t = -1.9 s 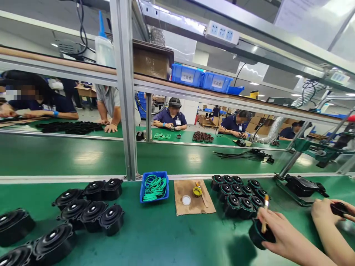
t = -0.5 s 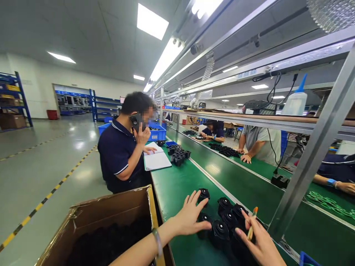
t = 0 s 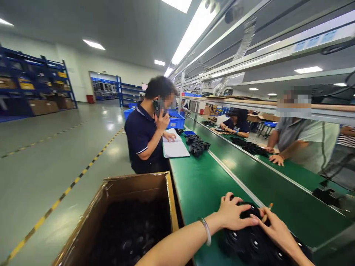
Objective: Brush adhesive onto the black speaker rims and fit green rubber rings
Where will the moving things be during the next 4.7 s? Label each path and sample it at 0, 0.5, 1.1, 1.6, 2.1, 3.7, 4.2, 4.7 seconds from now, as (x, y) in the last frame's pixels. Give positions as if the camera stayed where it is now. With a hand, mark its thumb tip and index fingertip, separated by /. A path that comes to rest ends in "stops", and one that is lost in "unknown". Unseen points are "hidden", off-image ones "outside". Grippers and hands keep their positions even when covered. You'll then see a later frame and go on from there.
wooden-handled brush: (267, 213) (299, 242) outside outside outside hidden hidden hidden
black round speaker: (232, 240) (239, 264) outside outside outside hidden hidden outside
black round speaker: (254, 245) outside outside stops
black round speaker: (236, 205) (236, 227) (235, 232) stops
left hand: (261, 224)/(253, 209) (272, 258)/(260, 233) outside/(256, 255) outside outside unknown

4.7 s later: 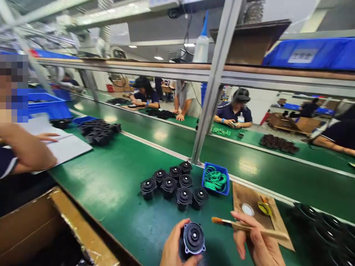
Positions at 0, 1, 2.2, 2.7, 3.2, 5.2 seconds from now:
wooden-handled brush: hidden (221, 222) (213, 257) (218, 241) (235, 243) hidden
black round speaker: (192, 241) (192, 242) (191, 249) (194, 257) (197, 256) (197, 254)
green rubber ring: hidden (193, 240) (192, 248) (195, 257) (198, 258) (200, 253)
left hand: (200, 252)/(189, 221) (197, 253)/(188, 228) (194, 264)/(189, 231) outside/(192, 237) outside/(194, 241) (192, 260)/(196, 237)

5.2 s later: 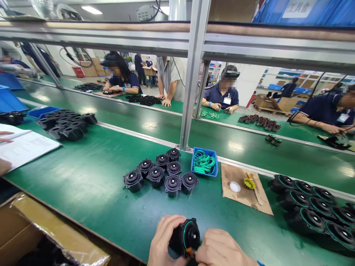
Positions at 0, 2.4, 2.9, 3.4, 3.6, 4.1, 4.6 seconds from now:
wooden-handled brush: hidden outside (244, 161) (206, 153) (224, 155) (218, 199) (220, 221)
black round speaker: (187, 236) outside hidden hidden hidden hidden hidden
black round speaker: (189, 183) (189, 183) (189, 183) (189, 183) (190, 181) (201, 220) (202, 222)

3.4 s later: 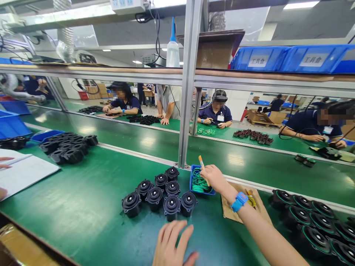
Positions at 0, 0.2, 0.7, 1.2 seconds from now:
wooden-handled brush: (204, 171) (221, 173) (218, 220) (221, 245)
black round speaker: (188, 203) (190, 202) (202, 247) (203, 248)
right hand: (201, 174)/(202, 177) (211, 175)/(209, 178) (206, 227)/(203, 225) outside/(206, 240)

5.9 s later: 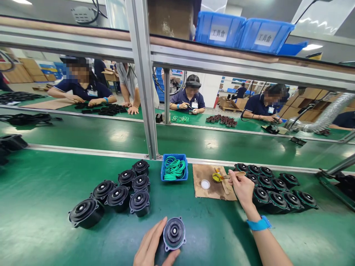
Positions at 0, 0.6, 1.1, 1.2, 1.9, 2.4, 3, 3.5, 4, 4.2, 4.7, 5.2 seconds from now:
wooden-handled brush: (230, 176) (235, 175) (207, 205) (200, 218) (200, 214) (203, 209) (199, 215) (189, 240) (192, 225) (194, 221) (185, 253) outside
black round speaker: (174, 234) (174, 234) (175, 235) (175, 235) (174, 235) (175, 242) stops
green rubber ring: (174, 233) (174, 233) (175, 234) (175, 234) (175, 234) (175, 241) (177, 245) (177, 246) (179, 247) (178, 248) (177, 244) (177, 241)
left hand: (172, 245)/(165, 222) (173, 245)/(166, 222) (175, 249)/(164, 221) (174, 248)/(164, 221) (175, 248)/(165, 221) (178, 254)/(164, 231) (175, 254)/(168, 237) (171, 253)/(170, 237) (171, 254)/(170, 239) (173, 253)/(171, 237) (178, 257)/(169, 229) (179, 259)/(169, 224)
right hand: (229, 170)/(229, 179) (233, 168)/(234, 175) (211, 194)/(210, 202) (201, 205)/(203, 213) (200, 206)/(200, 214) (202, 202)/(201, 213) (195, 209)/(199, 231) (182, 244)/(184, 253) (193, 220)/(194, 231) (194, 216)/(197, 230) (181, 253)/(180, 262) (180, 265)/outside

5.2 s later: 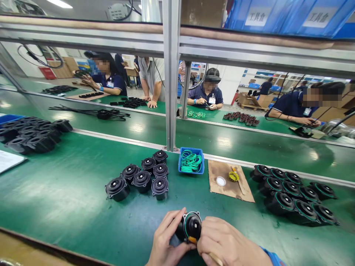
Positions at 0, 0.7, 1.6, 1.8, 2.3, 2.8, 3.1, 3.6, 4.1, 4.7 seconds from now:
wooden-handled brush: (205, 250) (204, 208) (293, 214) (277, 198) (204, 158) (199, 152) (211, 195) (208, 212) (211, 226) (223, 197)
black round speaker: (160, 188) (160, 188) (160, 187) (163, 187) (175, 192) (186, 218) stops
black round speaker: (190, 228) (193, 232) (286, 230) (276, 228) (295, 232) stops
green rubber ring: (192, 227) (196, 229) hidden hidden (300, 229) stops
green rubber ring: hidden hidden hidden hidden hidden hidden (187, 199) (187, 219) (188, 216) (186, 216)
left hand: (195, 242)/(186, 210) (192, 241)/(187, 223) (164, 193)/(152, 175) (165, 193)/(157, 179) (175, 196)/(172, 181) (186, 229)/(180, 203) (186, 230)/(178, 203) (190, 230)/(184, 210) (181, 227)/(183, 222) (187, 225)/(178, 203)
right hand: (200, 247)/(204, 263) (187, 250)/(199, 221) (307, 237)/(292, 229) (271, 211)/(265, 206) (201, 164)/(199, 166) (191, 155)/(194, 159) (197, 196)/(200, 205) (195, 231)/(196, 216) (200, 235)/(194, 238) (227, 195)/(210, 182)

